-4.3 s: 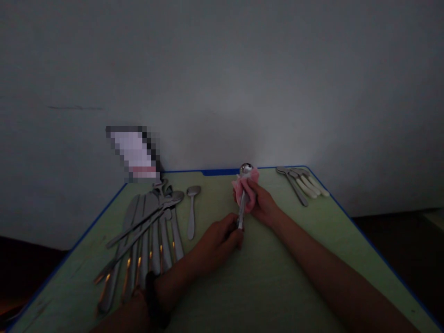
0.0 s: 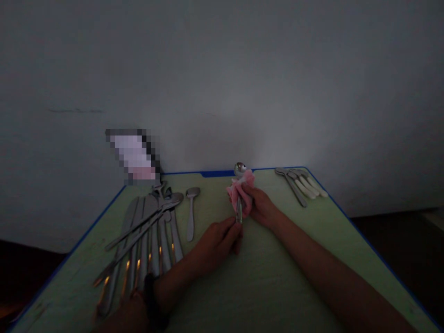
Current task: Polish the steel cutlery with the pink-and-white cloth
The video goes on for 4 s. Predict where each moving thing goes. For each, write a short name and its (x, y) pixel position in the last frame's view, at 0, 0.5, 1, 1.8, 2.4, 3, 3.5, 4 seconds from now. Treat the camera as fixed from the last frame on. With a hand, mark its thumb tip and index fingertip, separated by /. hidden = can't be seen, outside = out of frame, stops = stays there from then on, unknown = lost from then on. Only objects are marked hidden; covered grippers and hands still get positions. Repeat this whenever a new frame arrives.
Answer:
steel spoon: (239, 201) (239, 201) (239, 200) (241, 205) (238, 209) stops
pink-and-white cloth: (240, 192) (240, 192) (240, 192) (251, 185) (249, 185) (248, 188) (247, 189) (245, 190)
right hand: (243, 185)/(236, 191) (243, 185)/(236, 190) (242, 185)/(237, 191) (257, 175)/(250, 178) (246, 185)/(248, 181) (256, 179)/(252, 179) (257, 173)/(247, 176) (245, 184)/(243, 179)

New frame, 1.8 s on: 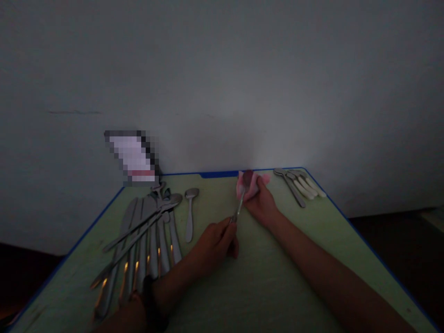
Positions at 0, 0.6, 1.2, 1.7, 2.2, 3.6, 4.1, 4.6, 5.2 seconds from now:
left hand: (238, 225)/(237, 248) (233, 224)/(232, 250) (236, 223)/(234, 252) (236, 223)/(235, 253) (236, 223)/(235, 253) (238, 225)/(235, 258) stops
right hand: (256, 175)/(249, 179) (246, 186)/(247, 182) (255, 180)/(251, 180) (256, 174)/(246, 177) (244, 185)/(242, 180) (243, 189)/(241, 182) (243, 186)/(241, 183) (251, 178)/(243, 178) (243, 185)/(240, 182)

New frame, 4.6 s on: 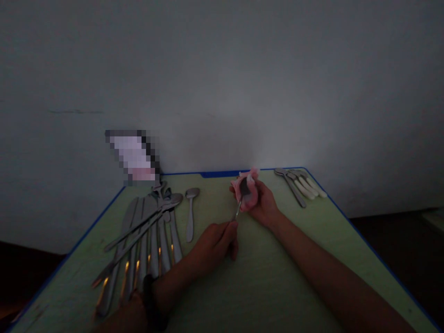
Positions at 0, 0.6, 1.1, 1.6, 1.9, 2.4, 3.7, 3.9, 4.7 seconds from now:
steel spoon: (238, 211) (238, 211) (238, 211) (238, 211) (238, 212) (238, 212) (217, 175) (218, 163) (217, 173)
pink-and-white cloth: (246, 190) (244, 190) (244, 190) (244, 190) (244, 190) (244, 190) (254, 154) (249, 130) (246, 147)
left hand: (237, 224)/(237, 256) (238, 225)/(236, 257) (238, 225)/(236, 257) (238, 225)/(236, 256) (238, 225)/(236, 257) (238, 226)/(237, 258) (197, 180)/(195, 205) (204, 171)/(198, 201) (200, 179)/(192, 207)
right hand: (252, 178)/(243, 178) (244, 184)/(240, 182) (244, 184)/(241, 182) (244, 183)/(241, 182) (244, 184)/(241, 182) (243, 188)/(240, 183) (250, 157)/(241, 144) (249, 121)/(237, 122) (245, 153)/(234, 146)

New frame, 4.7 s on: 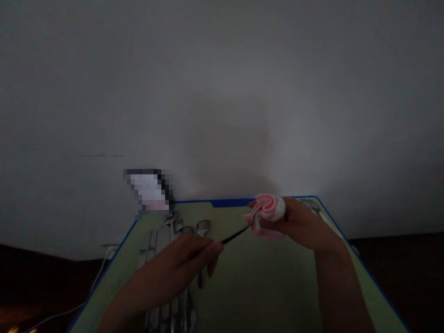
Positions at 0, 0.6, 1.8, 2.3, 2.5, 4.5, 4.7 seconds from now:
steel spoon: (234, 235) (232, 213) (236, 220) (232, 230) (233, 229) (235, 220) (235, 218)
pink-and-white cloth: (266, 214) (264, 192) (268, 205) (265, 221) (265, 219) (269, 207) (263, 198)
left hand: (219, 248)/(211, 277) (218, 225)/(223, 226) (221, 232)/(224, 240) (220, 238)/(211, 254) (222, 236)/(211, 254) (225, 230)/(223, 241) (230, 228)/(230, 240)
right hand: (265, 224)/(252, 209) (266, 183)/(259, 178) (261, 206)/(253, 198) (258, 232)/(249, 225) (259, 229)/(249, 218) (260, 206)/(252, 201) (259, 189)/(248, 192)

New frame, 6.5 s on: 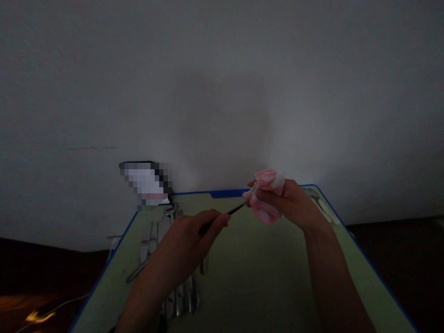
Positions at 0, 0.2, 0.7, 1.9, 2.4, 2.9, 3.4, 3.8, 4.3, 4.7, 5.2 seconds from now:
pink-and-white cloth: (265, 195) (265, 195) (265, 195) (257, 185) (264, 198) stops
left hand: (227, 222)/(225, 230) (227, 221)/(226, 229) (227, 220)/(227, 229) (228, 222)/(222, 239) (226, 229)/(216, 246) stops
right hand: (259, 194)/(250, 187) (258, 194)/(250, 186) (258, 194)/(250, 186) (253, 179)/(242, 175) (256, 205)/(248, 197) (255, 200)/(245, 194) stops

